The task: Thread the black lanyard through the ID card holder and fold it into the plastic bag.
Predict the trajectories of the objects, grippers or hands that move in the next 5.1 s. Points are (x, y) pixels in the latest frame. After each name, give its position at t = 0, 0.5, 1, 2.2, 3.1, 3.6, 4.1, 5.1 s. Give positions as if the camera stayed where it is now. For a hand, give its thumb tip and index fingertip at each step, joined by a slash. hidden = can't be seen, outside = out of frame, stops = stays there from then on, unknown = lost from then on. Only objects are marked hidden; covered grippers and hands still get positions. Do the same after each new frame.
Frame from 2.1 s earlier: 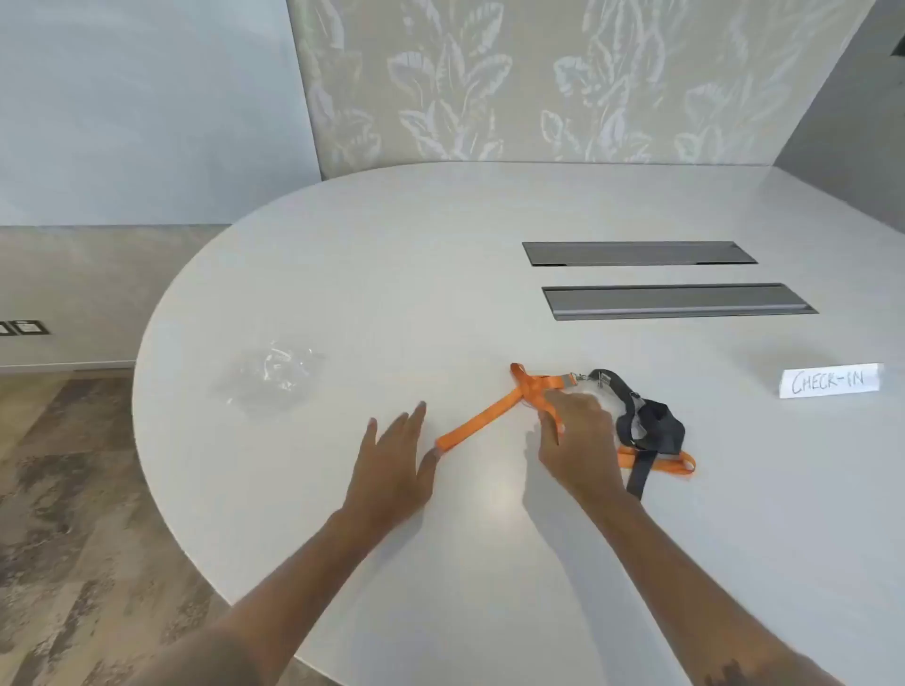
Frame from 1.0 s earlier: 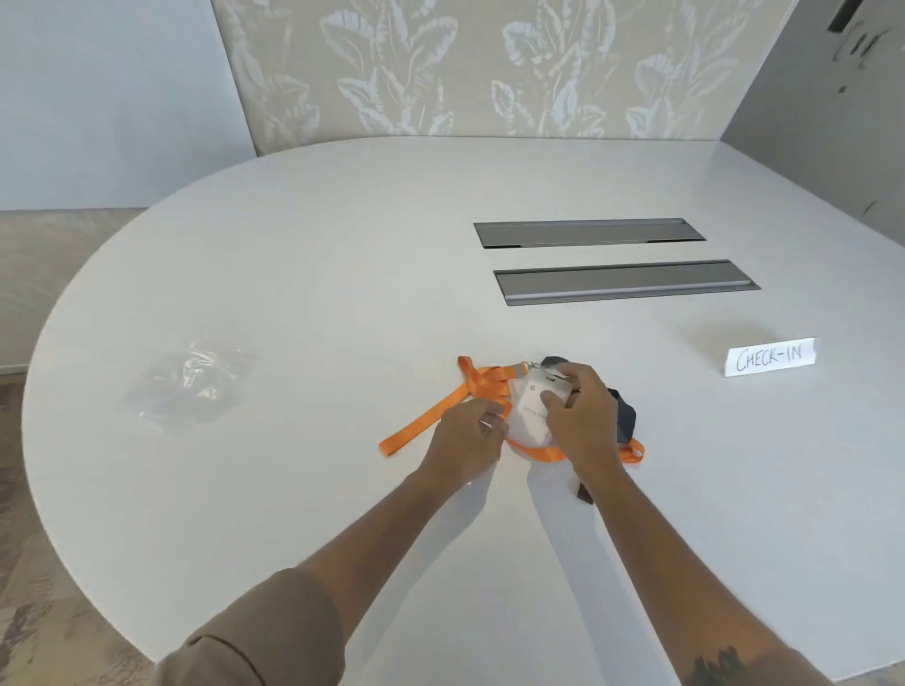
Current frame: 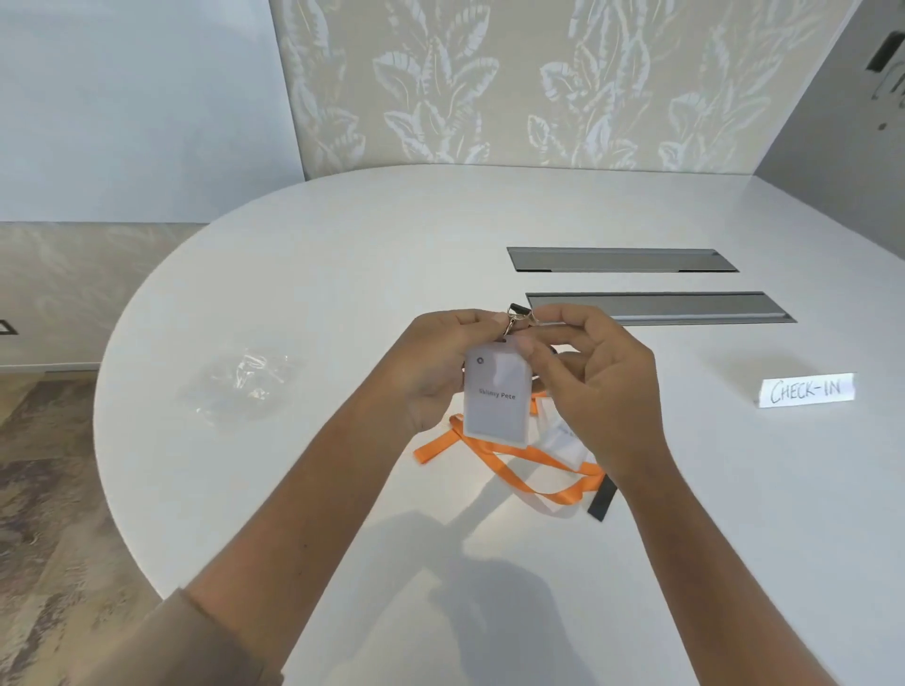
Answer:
ID card holder with black lanyard: (498, 395) (492, 373) (452, 340) (411, 297) (410, 302) (399, 304) (430, 348) (399, 325)
left hand: (501, 323)/(514, 334) (488, 325)/(501, 309) (453, 275)/(438, 239) (412, 280)/(407, 267) (370, 312)/(344, 269) (386, 322)/(390, 287) (371, 351)/(415, 325) (374, 342)/(386, 297)
right hand: (533, 340)/(544, 318) (521, 324)/(522, 275) (488, 295)/(469, 274) (438, 359)/(400, 361) (442, 338)/(444, 369) (426, 365)/(400, 380) (440, 364)/(410, 366) (423, 371)/(397, 375)

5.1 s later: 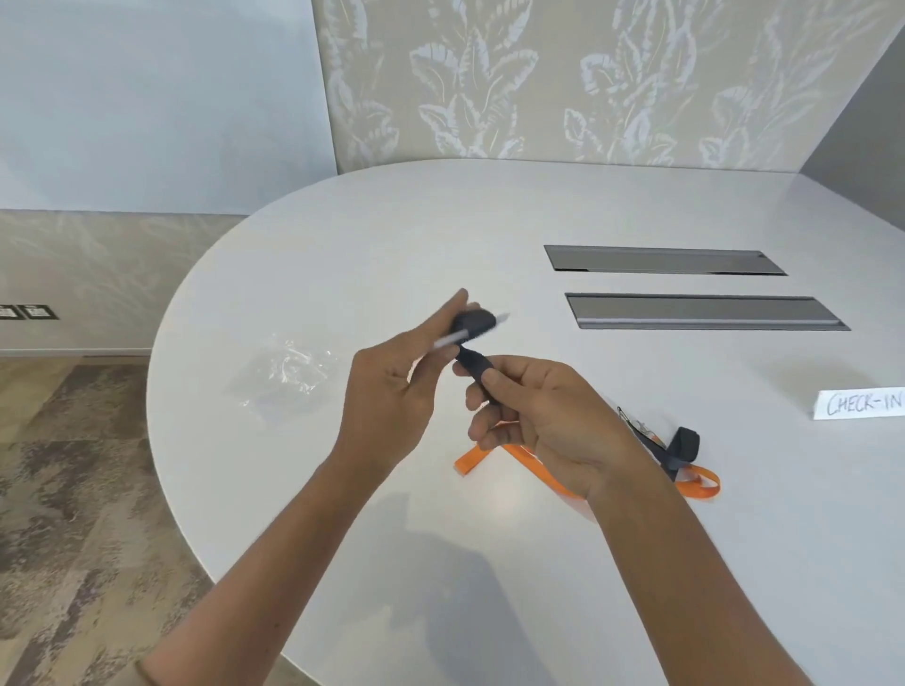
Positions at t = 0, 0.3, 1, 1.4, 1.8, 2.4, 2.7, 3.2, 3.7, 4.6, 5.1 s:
ID card holder with black lanyard: (472, 330) (482, 368) (456, 399) (447, 404) (450, 409) (442, 408) (441, 405) (444, 406) (456, 397) (467, 397) (459, 386)
clear plastic bag: (286, 378) (286, 378) (286, 378) (286, 378) (286, 378) (286, 378) (283, 368) (290, 391) (314, 400) (373, 420) (419, 431)
left hand: (439, 345)/(454, 299) (419, 385)/(479, 342) (337, 376)/(352, 358) (306, 382)/(245, 337) (304, 377)/(251, 331) (305, 370)/(240, 319) (298, 361)/(246, 311) (287, 369)/(293, 338) (341, 362)/(357, 338) (389, 353)/(342, 335) (419, 389)/(443, 409)
right hand: (486, 375)/(459, 378) (493, 404)/(465, 380) (455, 411)/(444, 401) (444, 414)/(437, 402) (448, 418)/(441, 407) (440, 417)/(435, 406) (440, 413)/(434, 401) (442, 416)/(437, 403) (462, 411)/(446, 405) (450, 418)/(451, 423) (456, 403)/(454, 416)

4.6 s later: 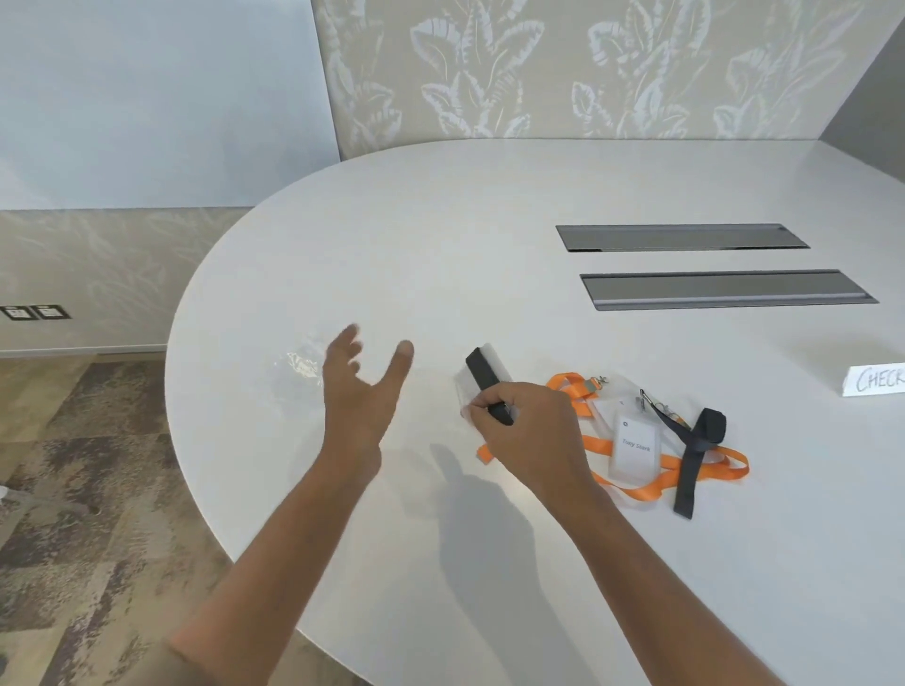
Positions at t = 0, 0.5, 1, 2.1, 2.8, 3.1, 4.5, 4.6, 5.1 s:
ID card holder with black lanyard: (489, 385) (481, 374) (484, 369) (484, 369) (479, 374) (494, 365) (456, 425) (453, 422) (449, 408)
clear plastic bag: (403, 413) (449, 422) (451, 421) (452, 431) (454, 432) (457, 432) (453, 422) (453, 420) (460, 417)
left hand: (409, 343)/(360, 325) (443, 379)/(464, 398) (428, 381)/(465, 397) (442, 396)/(464, 396) (445, 397)/(447, 403) (432, 395)/(446, 403) (432, 399)/(450, 386) (430, 398)/(451, 386) (464, 414)/(468, 387)
right hand: (473, 407)/(474, 412) (479, 392)/(478, 405) (481, 383)/(478, 393) (481, 387)/(480, 398) (476, 396)/(476, 401) (478, 395)/(479, 384) (480, 438)/(452, 439) (481, 442)/(450, 440) (487, 429)/(481, 447)

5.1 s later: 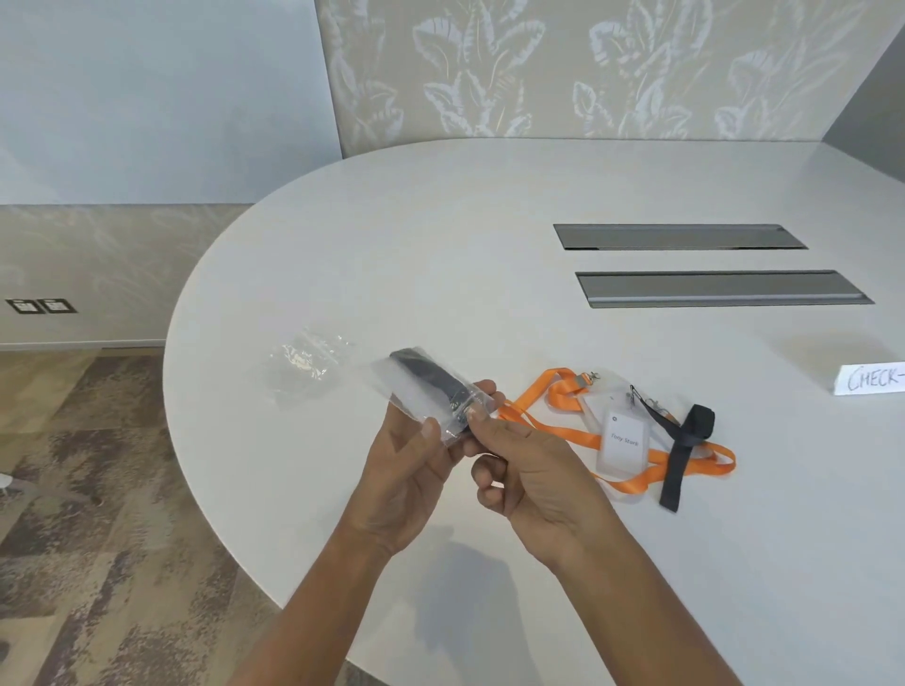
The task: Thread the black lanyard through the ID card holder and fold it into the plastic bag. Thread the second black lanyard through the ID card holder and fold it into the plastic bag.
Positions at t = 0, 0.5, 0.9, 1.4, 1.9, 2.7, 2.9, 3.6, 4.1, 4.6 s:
ID card holder with black lanyard: (433, 395) (424, 407) (438, 426) (457, 395) (460, 390) (442, 336) (436, 323) stops
clear plastic bag: (427, 392) (419, 406) (434, 424) (456, 396) (460, 387) (442, 339) (438, 324) (434, 321) (442, 320) (442, 320)
left hand: (447, 401)/(455, 377) (477, 433)/(426, 352) (489, 465)/(426, 358) (422, 392)/(424, 367) (429, 354)/(438, 352) (417, 325)/(418, 326) (419, 328)/(421, 319) (405, 324)/(397, 298) (449, 351)/(428, 320) (566, 419)/(567, 395)
right hand: (467, 414)/(463, 433) (469, 408)/(459, 422) (469, 396)/(459, 401) (460, 373)/(473, 343) (462, 362)/(459, 337) (465, 350)/(468, 340) (461, 334)/(463, 326) (460, 325)/(457, 320) (478, 339)/(481, 329) (605, 396)/(610, 378)

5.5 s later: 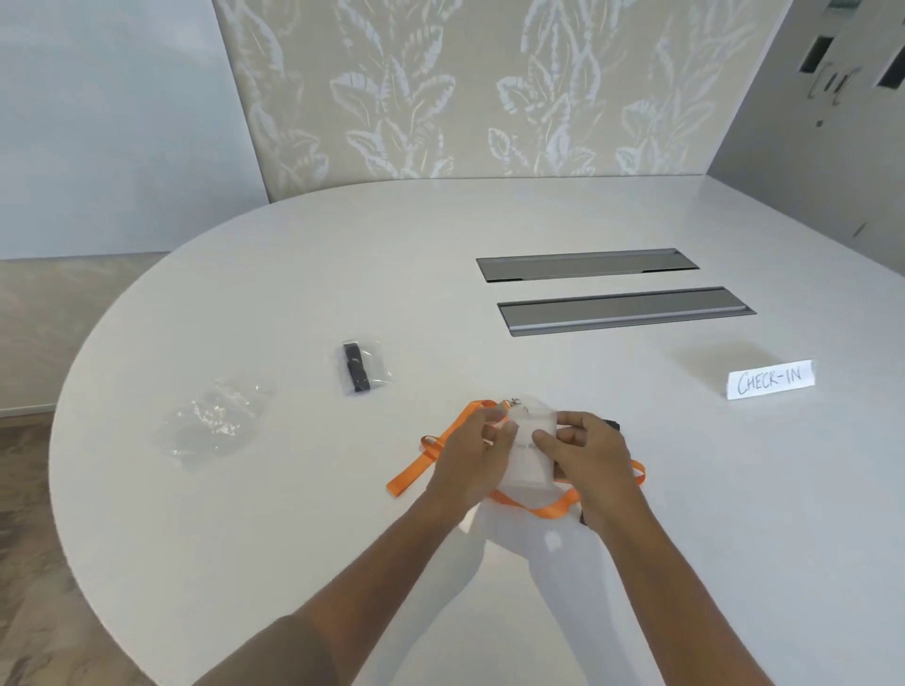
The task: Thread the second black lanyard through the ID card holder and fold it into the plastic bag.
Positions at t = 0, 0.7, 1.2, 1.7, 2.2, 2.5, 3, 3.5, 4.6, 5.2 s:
ID card holder with black lanyard: (529, 447) (512, 380) (444, 364) (389, 358) (401, 409) (389, 397) (356, 398) (401, 453) (384, 440) (373, 479)
left hand: (509, 425)/(508, 422) (478, 313)/(485, 331) (404, 306)/(407, 319) (357, 318)/(356, 324) (348, 419)/(382, 404) (310, 417)/(364, 385) (358, 404)/(363, 368) (351, 438)/(391, 412) (353, 461)/(378, 409) (319, 505)/(383, 449)
right hand: (537, 437)/(551, 422) (497, 374)/(487, 342) (451, 402)/(417, 377) (418, 456)/(386, 451) (412, 437)/(386, 436) (420, 419)/(390, 437) (394, 443)/(381, 481) (417, 457)/(379, 466) (390, 471)/(366, 472) (377, 481)/(360, 463)

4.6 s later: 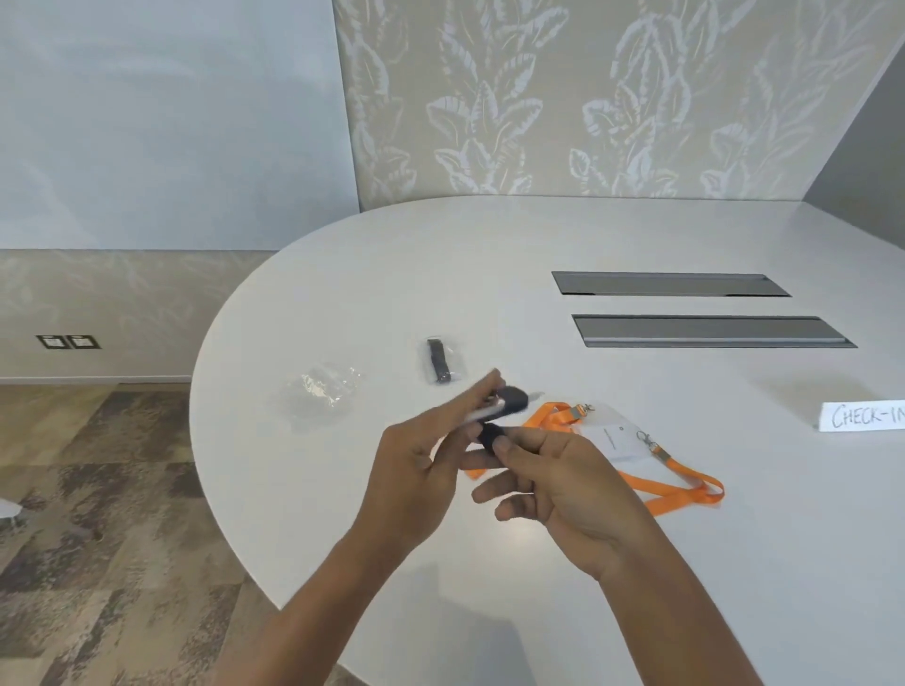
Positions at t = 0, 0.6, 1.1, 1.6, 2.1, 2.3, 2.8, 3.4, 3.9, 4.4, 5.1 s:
ID card holder with black lanyard: (499, 406) (482, 445) (492, 435) (491, 423) (485, 420) (486, 422) (491, 413) (496, 384) (498, 412) (488, 428) (470, 421)
clear plastic bag: (321, 390) (321, 390) (321, 390) (321, 390) (321, 390) (326, 376) (338, 382) (405, 407) (419, 426) (453, 435) (463, 416)
left hand: (463, 426)/(490, 382) (421, 467)/(483, 423) (339, 407)/(310, 369) (346, 403)/(311, 352) (337, 399)/(304, 350) (332, 398)/(301, 348) (342, 368)/(336, 323) (404, 393)/(410, 328) (428, 408)/(439, 352) (448, 410)/(456, 409) (448, 375)/(461, 369)
right hand: (493, 439)/(471, 438) (482, 446)/(462, 433) (493, 438)/(477, 425) (492, 428)/(478, 418) (486, 424)/(471, 413) (488, 426)/(474, 416) (500, 406)/(482, 409) (501, 400)/(492, 381) (502, 425)/(497, 410) (496, 442)/(503, 434) (486, 403)/(500, 380)

